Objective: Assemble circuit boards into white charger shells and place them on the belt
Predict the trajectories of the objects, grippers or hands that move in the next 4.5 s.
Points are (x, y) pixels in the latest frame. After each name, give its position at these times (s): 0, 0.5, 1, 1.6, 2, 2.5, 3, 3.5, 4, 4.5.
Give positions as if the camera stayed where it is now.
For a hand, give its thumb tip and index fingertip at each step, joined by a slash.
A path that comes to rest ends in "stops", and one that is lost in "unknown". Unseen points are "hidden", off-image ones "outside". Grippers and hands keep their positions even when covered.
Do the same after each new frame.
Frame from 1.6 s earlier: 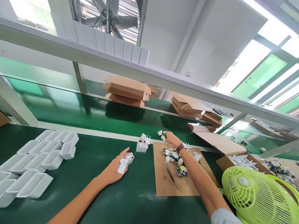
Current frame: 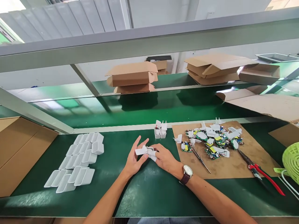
white charger shell: (150, 152) (148, 153) (148, 153) (148, 154) (149, 154) (145, 135) (152, 134) stops
circuit board with white plug cap: (145, 150) (143, 152) (141, 153) (147, 147) (147, 147) (143, 130) (151, 129) stops
bunch of empty white shells: (70, 178) (70, 178) (70, 178) (70, 178) (70, 178) (70, 178) (70, 178) (77, 177) (84, 182) (114, 140)
left hand: (146, 154)/(140, 136) (145, 153)/(140, 140) (144, 153)/(141, 142) (149, 158)/(143, 144) (150, 158)/(144, 145) (145, 139)/(139, 128) (117, 156)/(113, 145) (80, 173)/(62, 168) (86, 180)/(56, 169) (119, 137)/(105, 128)
right hand: (152, 155)/(147, 153) (151, 155)/(147, 151) (151, 155)/(148, 150) (151, 149)/(146, 149) (150, 149)/(145, 150) (150, 156)/(145, 153) (151, 160)/(145, 158) stops

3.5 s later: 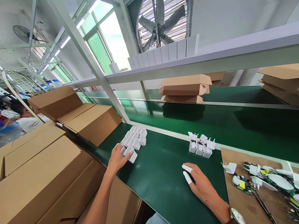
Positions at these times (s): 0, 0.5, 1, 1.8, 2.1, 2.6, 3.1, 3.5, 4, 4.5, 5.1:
bunch of empty white shells: (127, 154) (132, 159) (154, 138) stops
bunch of empty white shells: (131, 142) (131, 142) (131, 142) (133, 147) (127, 148) (136, 149) (148, 153) (151, 144) (155, 146) stops
left hand: (130, 152)/(122, 143) (135, 158)/(122, 141) (160, 136)/(151, 126) (137, 150)/(131, 139) (142, 145)/(144, 144) (137, 147)/(130, 139) (148, 152)/(139, 135) (149, 145)/(142, 135) (155, 136)/(154, 128) (160, 137)/(160, 133) (142, 127)/(144, 128)
right hand: (186, 173)/(181, 167) (187, 172)/(181, 167) (188, 174)/(181, 168) (190, 173)/(181, 168) (189, 173)/(181, 168) (189, 174)/(182, 169) (189, 173)/(181, 169) (192, 175)/(182, 170) (190, 174)/(182, 169) (191, 174)/(183, 172) (189, 172)/(182, 169)

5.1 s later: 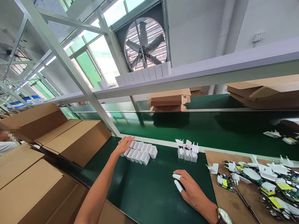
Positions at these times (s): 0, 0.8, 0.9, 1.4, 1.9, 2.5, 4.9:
circuit board with white plug cap: (283, 138) (283, 138) (283, 138) (283, 138) (283, 138) (283, 138) (200, 130)
left hand: (132, 139)/(135, 139) (155, 158)/(157, 150) (153, 155)/(154, 146) (121, 135)/(123, 140) (133, 133)/(132, 140) (144, 146)/(144, 143) (182, 184)/(182, 161)
right hand: (180, 180)/(172, 177) (181, 180)/(173, 179) (181, 180)/(173, 179) (179, 179)/(173, 178) (180, 180)/(173, 178) (179, 179)/(172, 178) (198, 131)/(202, 128)

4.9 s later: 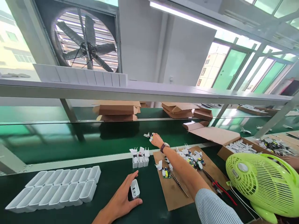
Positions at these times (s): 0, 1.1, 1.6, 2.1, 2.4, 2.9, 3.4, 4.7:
white charger shell: (135, 189) (129, 183) (130, 182) (129, 184) (130, 184) (129, 184) (130, 184) (132, 183)
circuit board with white plug cap: (150, 137) (134, 223) (137, 212) (139, 203) (137, 191) (135, 184) (143, 159) (164, 175)
left hand: (137, 198)/(137, 172) (137, 190)/(133, 171) (138, 190)/(134, 171) (138, 192)/(133, 170) (138, 192)/(133, 172) (135, 193)/(131, 171) stops
right hand: (148, 138)/(150, 135) (151, 190)/(149, 188) unknown

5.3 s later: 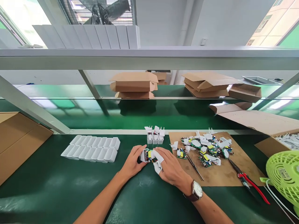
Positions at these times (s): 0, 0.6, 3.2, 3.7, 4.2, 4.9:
white charger shell: (143, 156) (145, 156) hidden (148, 155) (150, 157) (145, 159)
circuit board with white plug cap: (150, 155) (152, 155) hidden (143, 158) (146, 165) (153, 164)

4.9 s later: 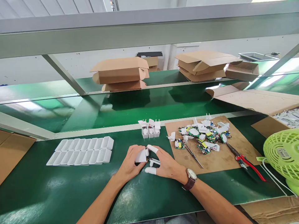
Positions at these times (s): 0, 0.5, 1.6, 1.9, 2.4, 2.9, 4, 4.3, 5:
white charger shell: (142, 156) (141, 155) (139, 150) (139, 151) (139, 152) (139, 152) (148, 153) (150, 154) (148, 155)
circuit board with white plug cap: (150, 159) (149, 156) (148, 151) (147, 151) (146, 152) (147, 151) (144, 159) (142, 153) (144, 154)
left hand: (144, 159)/(145, 147) (144, 159)/(144, 147) (141, 155)/(138, 142) (142, 155)/(139, 142) (143, 156)/(140, 144) (144, 156)/(141, 144) (144, 160)/(144, 144) (143, 158)/(142, 143) (143, 158)/(135, 140)
right hand: (149, 165)/(147, 145) (153, 159)/(147, 146) (158, 156)/(151, 145) (157, 158)/(150, 148) (157, 159)/(149, 147) (156, 157)/(150, 143) (153, 158)/(149, 147) (150, 159)/(144, 153) (154, 158)/(147, 159)

